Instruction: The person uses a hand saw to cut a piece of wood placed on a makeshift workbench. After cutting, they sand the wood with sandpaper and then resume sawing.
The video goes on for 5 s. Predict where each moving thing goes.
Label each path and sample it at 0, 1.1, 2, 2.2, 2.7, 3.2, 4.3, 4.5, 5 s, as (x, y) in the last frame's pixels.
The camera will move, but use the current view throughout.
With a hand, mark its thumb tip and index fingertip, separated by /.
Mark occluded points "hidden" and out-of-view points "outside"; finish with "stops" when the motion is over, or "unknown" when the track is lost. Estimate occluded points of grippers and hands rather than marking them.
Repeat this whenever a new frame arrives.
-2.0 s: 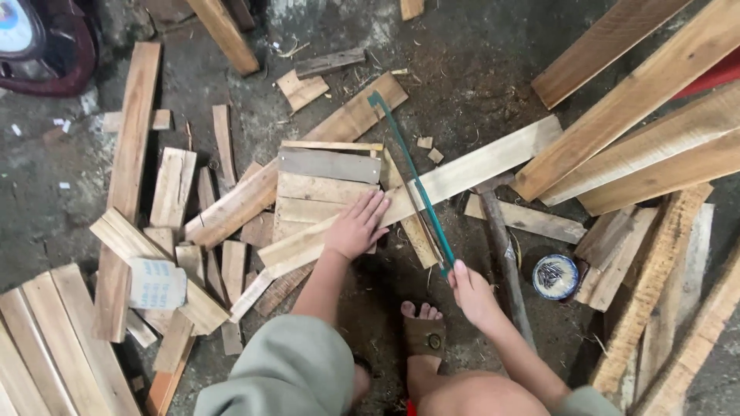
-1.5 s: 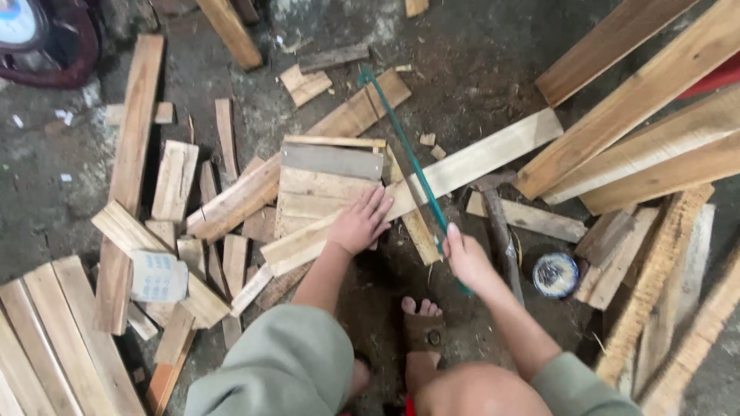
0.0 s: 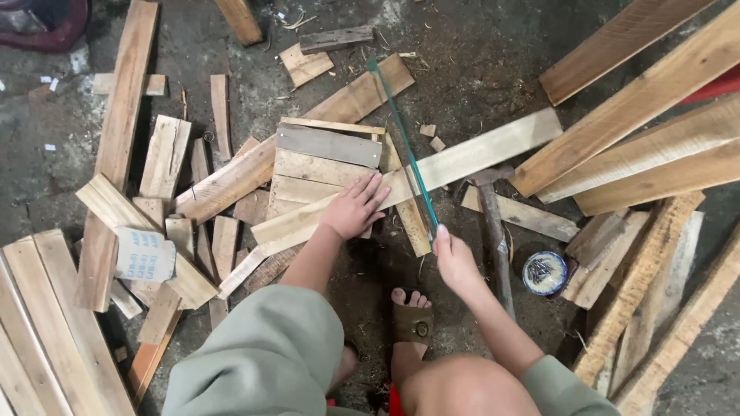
teal hacksaw: (413, 164) (429, 198) (434, 199) (425, 183) (435, 189) (425, 187) (437, 195) (426, 187) (440, 183)
long pale wooden plank: (407, 183) (403, 184) (412, 181) (408, 163) (410, 171) (410, 170) (406, 176) (406, 165) (406, 163)
right hand: (444, 228)/(437, 260) (464, 262)/(457, 295) (473, 267)/(469, 303) (470, 241)/(470, 274) (479, 247)/(473, 278) (473, 255)/(472, 281) (477, 248)/(471, 283) (469, 243)/(467, 274) (485, 220)/(486, 258)

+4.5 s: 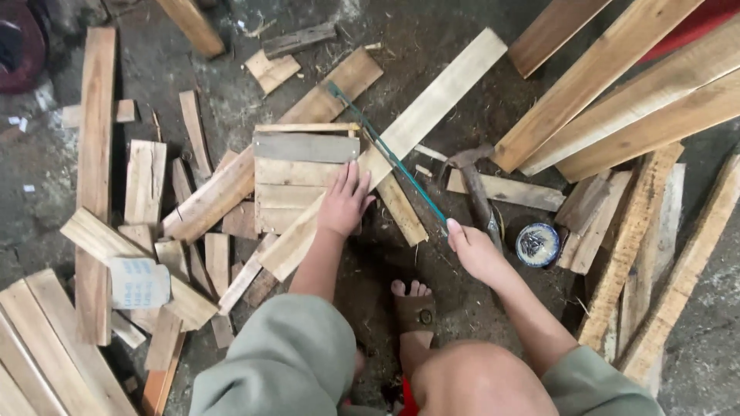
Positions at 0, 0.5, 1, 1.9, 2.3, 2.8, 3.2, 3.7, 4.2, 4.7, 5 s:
teal hacksaw: (405, 173) (418, 168) (394, 151) (413, 179) (388, 150) (382, 144) (391, 136) (395, 165) (393, 170) (415, 196) (376, 144)
long pale wooden plank: (384, 155) (383, 153) (386, 152) (392, 154) (388, 161) (388, 156) (389, 162) (395, 182) (391, 193) (386, 191) (381, 175)
left hand: (374, 197)/(368, 172) (375, 197)/(368, 170) (373, 196)/(368, 172) (373, 197)/(370, 174) (369, 196)/(370, 175) (371, 196)/(371, 173) (375, 200)/(370, 172) (335, 213)/(320, 192) (302, 197)/(266, 204) (295, 198)/(258, 205) (306, 187)/(261, 197)
right hand: (454, 223)/(456, 255) (466, 199)/(472, 235) (448, 196)/(450, 228) (466, 239)/(464, 267) (434, 213)/(432, 240) (430, 200)/(433, 227) (436, 199)/(433, 230) (440, 220)/(439, 251) (442, 232)/(436, 261) (461, 264)/(453, 285) (426, 202)/(428, 229)

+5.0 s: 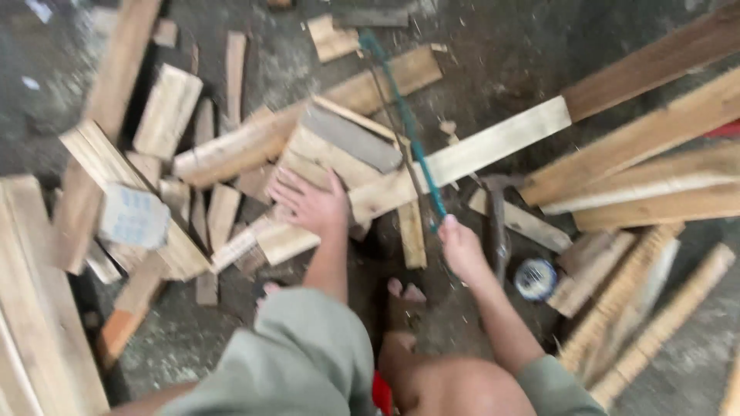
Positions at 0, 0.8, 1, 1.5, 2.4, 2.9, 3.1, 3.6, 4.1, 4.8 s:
teal hacksaw: (416, 148) (434, 162) (431, 162) (427, 169) (431, 171) (429, 164) (425, 166) (435, 165) (422, 165) (417, 186)
long pale wooden plank: (412, 180) (417, 196) (417, 196) (418, 196) (418, 199) (420, 199) (417, 203) (416, 202) (417, 198) (417, 177)
left hand: (332, 171)/(283, 169) (336, 176)/(285, 173) (337, 176)/(286, 174) (337, 176)/(286, 174) (344, 178)/(291, 177) (340, 179)/(288, 180) (339, 180)/(285, 180) (375, 211)/(361, 177) (391, 226)/(392, 190) (393, 216)/(385, 180)
right hand: (451, 219)/(443, 246) (462, 244)/(444, 266) (459, 241)/(441, 265) (456, 250)/(443, 274) (460, 241)/(452, 281) (461, 235)/(445, 262) (457, 244)/(442, 273) (461, 245)/(440, 268) (446, 243)/(434, 268) (461, 247)/(453, 269)

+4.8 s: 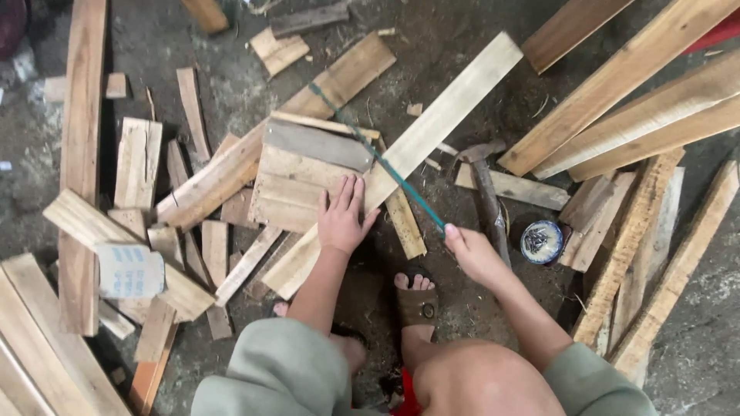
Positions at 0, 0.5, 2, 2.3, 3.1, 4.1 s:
teal hacksaw: (395, 176) (405, 172) (393, 157) (407, 184) (415, 189) (460, 169)
right hand: (450, 227)/(449, 250) (462, 216)/(465, 247) (435, 207)/(431, 233) (450, 235)/(442, 248) (458, 239)/(451, 254) (489, 251)/(477, 265)

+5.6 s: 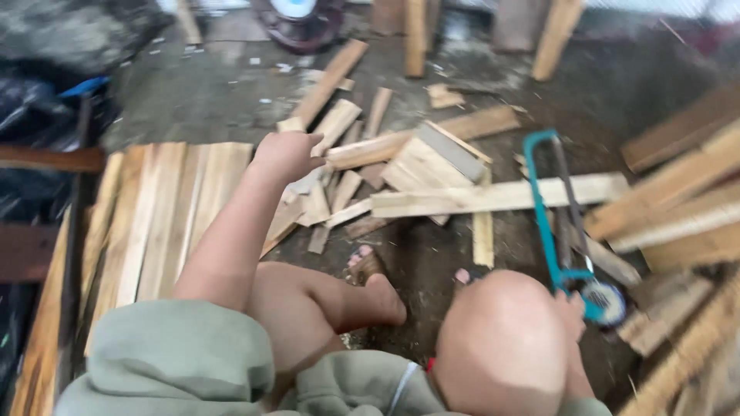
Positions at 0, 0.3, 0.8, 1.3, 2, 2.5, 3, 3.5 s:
teal hacksaw: (557, 225) (545, 216) stops
long pale wooden plank: (499, 196) (499, 196) (499, 196) (499, 196) (490, 198) (489, 206) (483, 198) (476, 201)
piece of sandpaper with printed back: (303, 180) (303, 180) (283, 176) (334, 189) (476, 205) (491, 217) (507, 189) (447, 187)
left hand: (319, 159)/(318, 141) (270, 199)/(268, 192) (281, 204)/(285, 204) (333, 182)/(336, 180) (388, 209)/(389, 171) (371, 217)/(370, 181) (374, 230)/(367, 197) (367, 213)/(351, 205)
right hand: (544, 291)/(560, 292) (501, 300)/(515, 312) (522, 294)/(541, 275) (486, 245)/(501, 221) (488, 196)/(488, 193) (507, 210)/(505, 214) (520, 191)/(517, 189) (437, 201)/(434, 198)

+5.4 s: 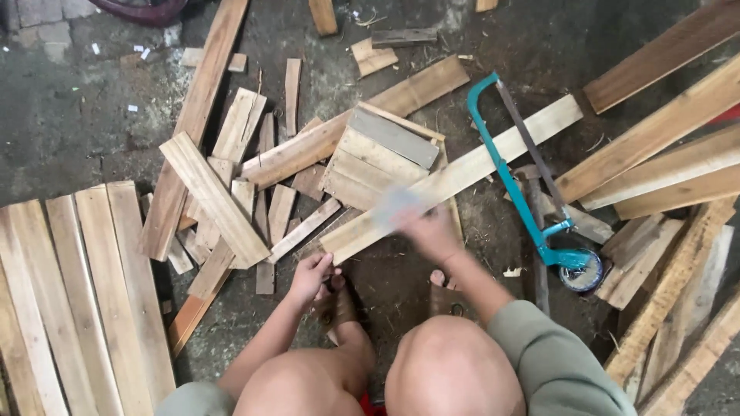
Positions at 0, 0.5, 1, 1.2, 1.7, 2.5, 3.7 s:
piece of sandpaper with printed back: (399, 209) (449, 179) (409, 201) (401, 206) (455, 180) (443, 188) (446, 174)
left hand: (328, 253)/(333, 258) (322, 255)/(327, 260) (325, 259)/(330, 263) (323, 259)/(328, 262) (323, 260)/(328, 263) (310, 257)/(320, 267) (300, 248)/(324, 248)
right hand: (417, 214)/(421, 209) (437, 196)/(475, 192) (408, 223)/(417, 219) (413, 221)/(404, 215) (439, 197)/(450, 193) (433, 207)/(434, 190) (432, 187)/(472, 188)

